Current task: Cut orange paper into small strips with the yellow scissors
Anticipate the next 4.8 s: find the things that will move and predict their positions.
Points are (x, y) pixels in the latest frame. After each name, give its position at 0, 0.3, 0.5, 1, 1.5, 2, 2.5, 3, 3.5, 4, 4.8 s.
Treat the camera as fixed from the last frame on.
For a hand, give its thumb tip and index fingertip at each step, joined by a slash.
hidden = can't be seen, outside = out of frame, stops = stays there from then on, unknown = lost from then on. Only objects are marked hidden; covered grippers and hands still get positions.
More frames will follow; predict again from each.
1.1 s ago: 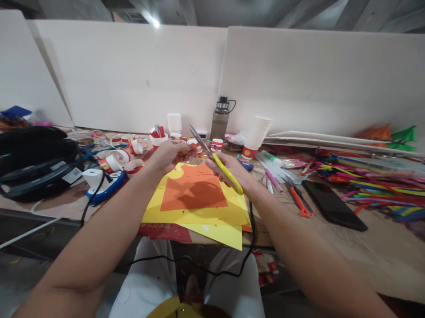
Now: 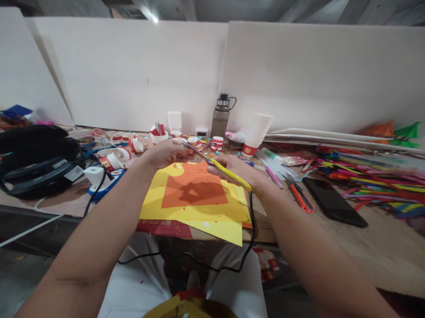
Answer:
yellow-handled scissors: (214, 163) (214, 163) (214, 163) (217, 154) (221, 149) (229, 149) (228, 148) (211, 161) (210, 162) (210, 162) (214, 159)
small orange paper piece: (189, 148) (189, 148) (188, 148) (191, 150) (206, 161) (211, 155) (208, 148) (189, 139) stops
left hand: (189, 153)/(192, 151) (190, 153)/(192, 152) (189, 154)/(192, 152) (192, 152)/(191, 151) (206, 164)/(205, 165) (211, 155)/(209, 156) (207, 151)/(205, 151) (192, 142)/(189, 142) stops
right hand: (207, 169)/(217, 174) (208, 170)/(216, 174) (207, 170)/(214, 174) (206, 162)/(211, 164) (207, 158)/(211, 147) (213, 153)/(220, 146) (214, 149)/(220, 144) (202, 163)/(208, 167) (200, 167)/(207, 171) (201, 167)/(205, 170) (204, 163)/(208, 165)

